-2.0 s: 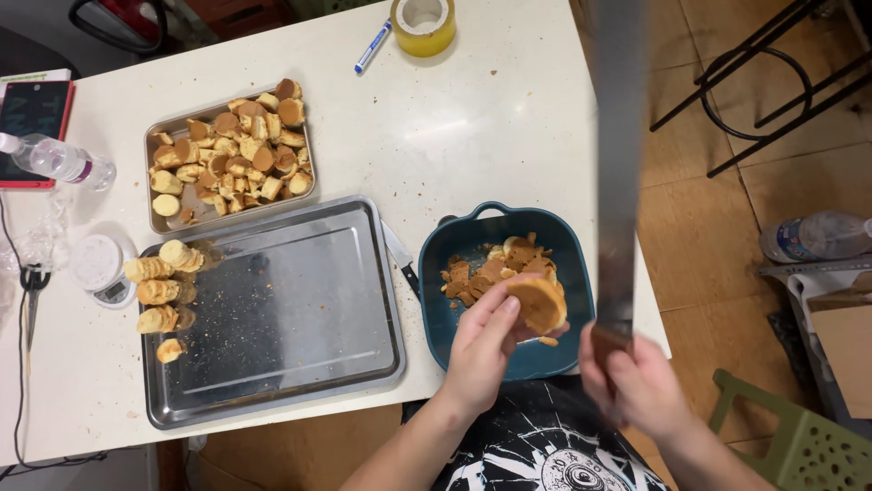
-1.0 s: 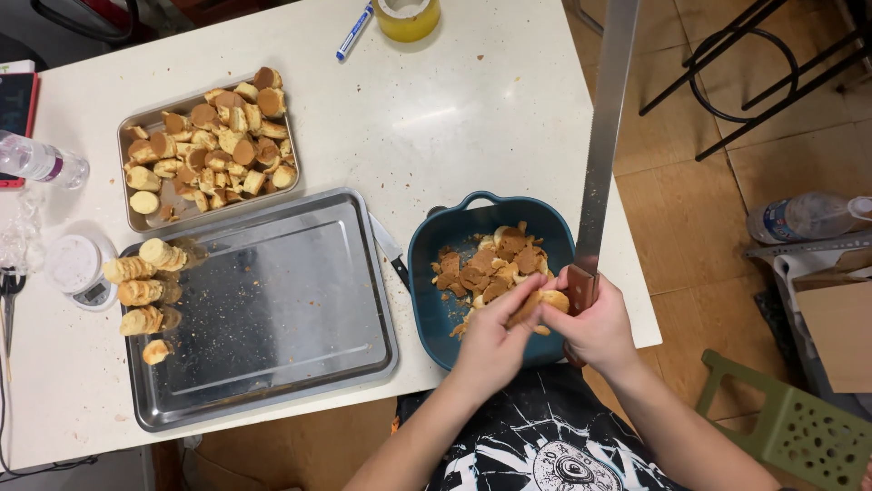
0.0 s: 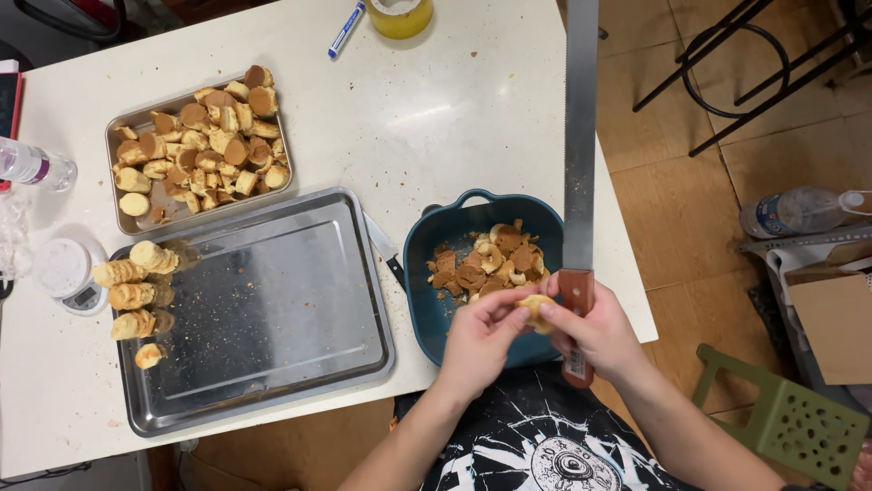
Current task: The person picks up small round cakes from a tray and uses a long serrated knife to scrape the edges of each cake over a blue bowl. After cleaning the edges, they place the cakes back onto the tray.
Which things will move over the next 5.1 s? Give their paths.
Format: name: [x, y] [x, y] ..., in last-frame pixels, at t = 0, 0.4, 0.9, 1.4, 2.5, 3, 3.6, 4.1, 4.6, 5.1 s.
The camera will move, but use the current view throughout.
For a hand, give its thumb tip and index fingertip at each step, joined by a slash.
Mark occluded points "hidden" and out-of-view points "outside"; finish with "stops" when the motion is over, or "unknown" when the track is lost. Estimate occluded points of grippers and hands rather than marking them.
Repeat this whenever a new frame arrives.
long serrated knife with wooden handle: [580, 157] [532, 190] [501, 192] [493, 185] [655, 146] [618, 150] [620, 148] [510, 166] [436, 203] [390, 179]
thin golden cake round: [537, 312] [510, 289] [508, 290] [509, 295] [534, 299] [541, 309] [540, 312] [370, 308] [203, 352] [197, 344]
left hand: [526, 315]/[531, 289] [500, 298]/[497, 271] [508, 303]/[507, 275] [513, 309]/[512, 286] [508, 306]/[513, 287] [517, 311]/[516, 296] [500, 320]/[495, 296] [364, 320]/[361, 309] [196, 361]/[196, 357] [194, 354]/[195, 356]
right hand: [548, 308]/[553, 298] [587, 360]/[568, 366] [569, 368]/[548, 373] [559, 366]/[540, 372] [556, 306]/[572, 285] [533, 315]/[546, 294] [536, 314]/[552, 295] [508, 314]/[510, 290] [438, 300]/[443, 284] [396, 302]/[402, 290]

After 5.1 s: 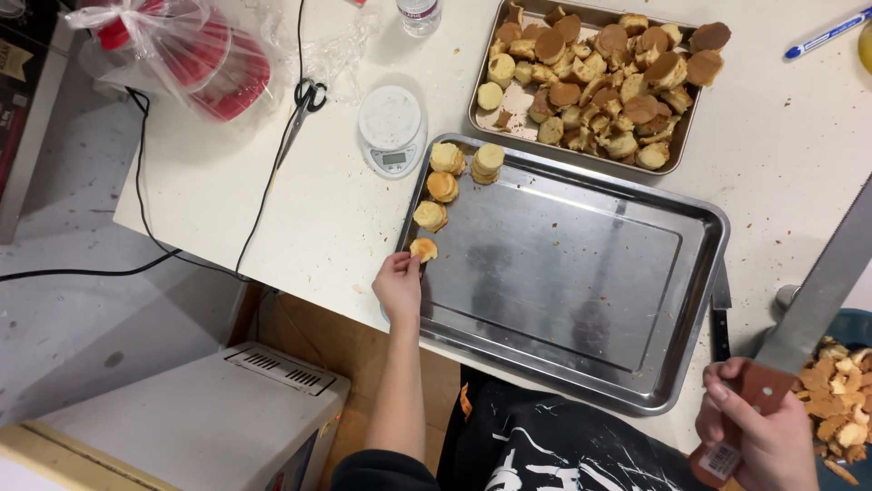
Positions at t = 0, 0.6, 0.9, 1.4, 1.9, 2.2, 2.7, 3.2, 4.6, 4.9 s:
long serrated knife with wooden handle: [838, 266] [830, 217] [833, 249] [795, 228] [800, 248] [714, 216] [697, 186] [717, 165] [705, 168] [703, 164]
pale yellow cake round: [489, 95] [489, 95] [483, 110] [659, 248] [733, 469] outside [509, 394] [411, 253] [409, 253] [394, 244]
left hand: [414, 256]/[409, 255] [508, 173]/[505, 161] [480, 118]/[473, 98] [628, 250]/[633, 224] [659, 384]/[646, 399] [584, 425]/[578, 430] [501, 358]/[498, 363] [408, 258]/[405, 248] [414, 258]/[399, 251] [398, 244]/[391, 235]
right hand: [715, 387]/[727, 378] [693, 380]/[691, 378] [680, 397]/[681, 393] [738, 427]/[693, 414] [765, 484]/[702, 460] [723, 443]/[673, 428] [698, 406]/[654, 389] [702, 377]/[662, 369] [694, 373]/[657, 374] [692, 373]/[657, 374]

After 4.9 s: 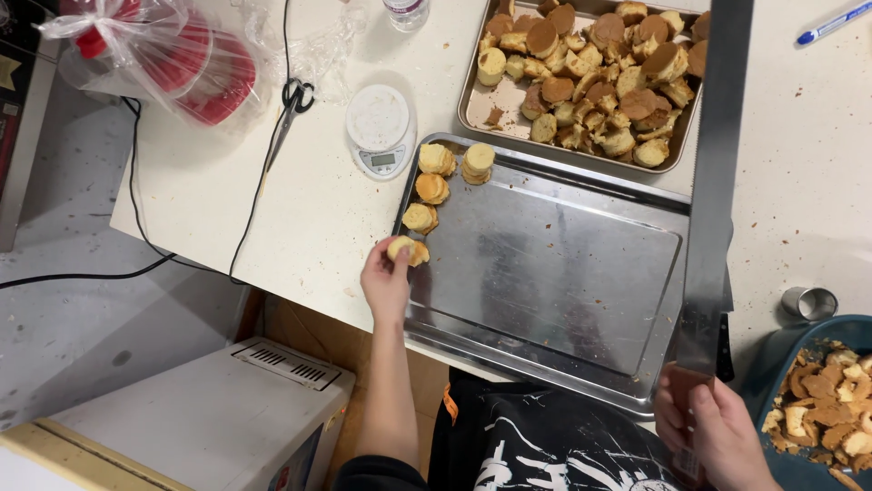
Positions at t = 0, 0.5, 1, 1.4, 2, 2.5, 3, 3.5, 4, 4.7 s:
long serrated knife with wooden handle: [715, 170] [724, 185] [720, 184] [714, 188] [707, 194] [708, 199] [706, 197] [704, 191] [702, 193] [733, 190]
pale yellow cake round: [401, 250] [417, 216] [398, 210] [400, 215] [413, 221] [407, 221] [415, 222] [412, 222] [407, 217] [407, 217]
left hand: [405, 248]/[398, 238] [416, 217]/[407, 203] [402, 214]/[390, 204] [402, 221]/[394, 209] [427, 231]/[406, 220] [423, 227]/[400, 215] [430, 232]/[409, 212] [427, 230]/[408, 208] [450, 137]/[435, 118] [474, 90]/[472, 84]
right hand: [699, 383]/[663, 381] [698, 393]/[660, 387] [698, 391]/[661, 387] [695, 392]/[656, 388] [689, 393]/[652, 391] [687, 394]/[654, 391] [684, 396]/[651, 393] [681, 396]/[647, 391] [672, 382]/[644, 375] [671, 364]/[643, 359]

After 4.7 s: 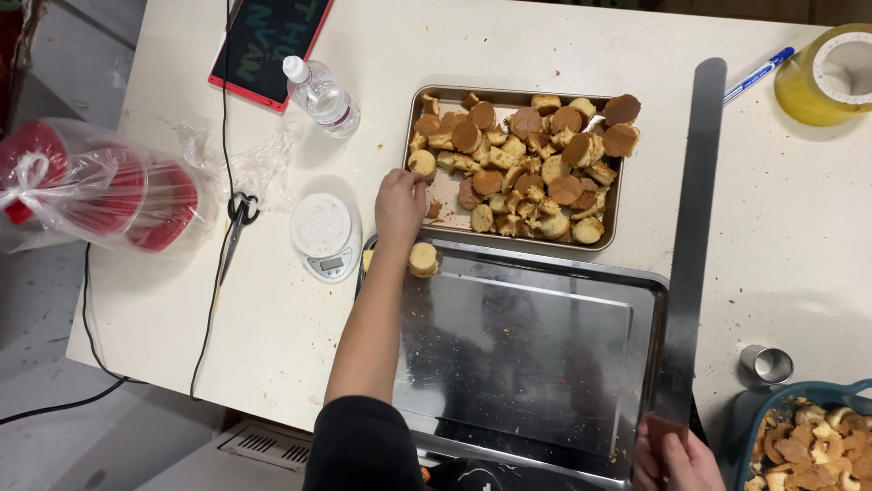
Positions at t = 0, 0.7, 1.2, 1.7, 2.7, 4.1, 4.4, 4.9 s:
long serrated knife with wooden handle: [691, 245] [704, 266] [644, 277] [738, 388] outside outside outside outside
thin cake round with brown crust: [481, 218] [484, 216] [551, 398] outside outside outside outside outside
left hand: [423, 185]/[420, 179] [494, 226]/[473, 235] [536, 373]/[556, 369] outside outside outside outside outside
right hand: [668, 436]/[640, 429] [670, 459]/[644, 447] outside outside outside outside outside outside

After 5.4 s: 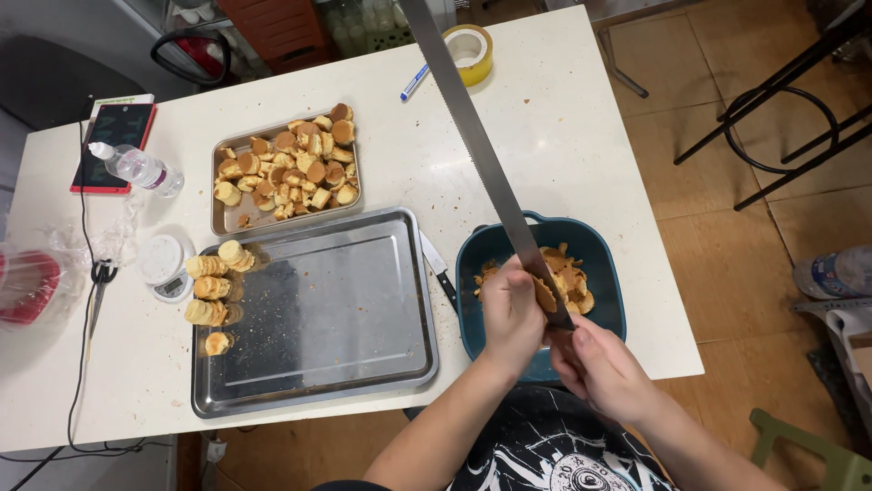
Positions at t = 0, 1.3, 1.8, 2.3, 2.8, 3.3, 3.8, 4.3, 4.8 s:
long serrated knife with wooden handle: [484, 157] [478, 164] [461, 156] [477, 169] [584, 165] [541, 185] [425, 192] [362, 209] [384, 186]
thin cake round with brown crust: [544, 293] [547, 285] [547, 277] [548, 257] [524, 247] [456, 275] [293, 312] [271, 328] [219, 321]
left hand: [521, 279]/[551, 279] [520, 277]/[554, 270] [494, 254]/[546, 255] [480, 242]/[539, 238] [526, 253]/[529, 234] [455, 275]/[466, 269] [321, 315]/[322, 309] [291, 327]/[295, 323] [232, 334]/[235, 332]
right hand: [583, 329]/[540, 331] [587, 340]/[545, 346] [566, 314]/[543, 338] [588, 328]/[558, 358] [639, 322]/[600, 341] [608, 328]/[575, 352] [494, 301]/[482, 335] [423, 291]/[416, 325] [432, 273]/[425, 303]

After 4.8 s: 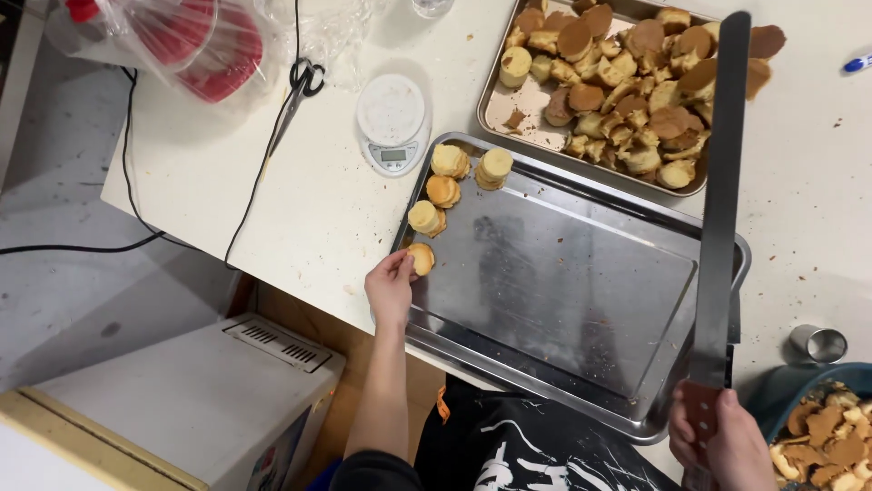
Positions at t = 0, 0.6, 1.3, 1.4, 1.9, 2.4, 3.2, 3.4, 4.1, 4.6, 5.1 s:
long serrated knife with wooden handle: [721, 211] [695, 222] [772, 270] [778, 275] [743, 255] [766, 266] [748, 253] [783, 296] outside outside outside
thin cake round with brown crust: [420, 258] [413, 263] hidden hidden hidden hidden [426, 302] stops
thick yellow cake round: [515, 65] [515, 65] [507, 87] [504, 92] [508, 92] [513, 92] [780, 437] outside outside outside outside
left hand: [409, 258]/[409, 252] [399, 258]/[399, 250] [503, 106]/[496, 80] [497, 107]/[493, 94] [518, 99]/[523, 83] [503, 111]/[508, 71] [756, 390]/[782, 361] [842, 487]/outside outside outside outside
right hand: [727, 386]/[676, 395] [716, 386]/[665, 394] [719, 429]/[668, 418] [719, 427]/[669, 417] [705, 412]/[660, 406] [712, 414]/[665, 404] outside/[704, 474] outside outside outside outside

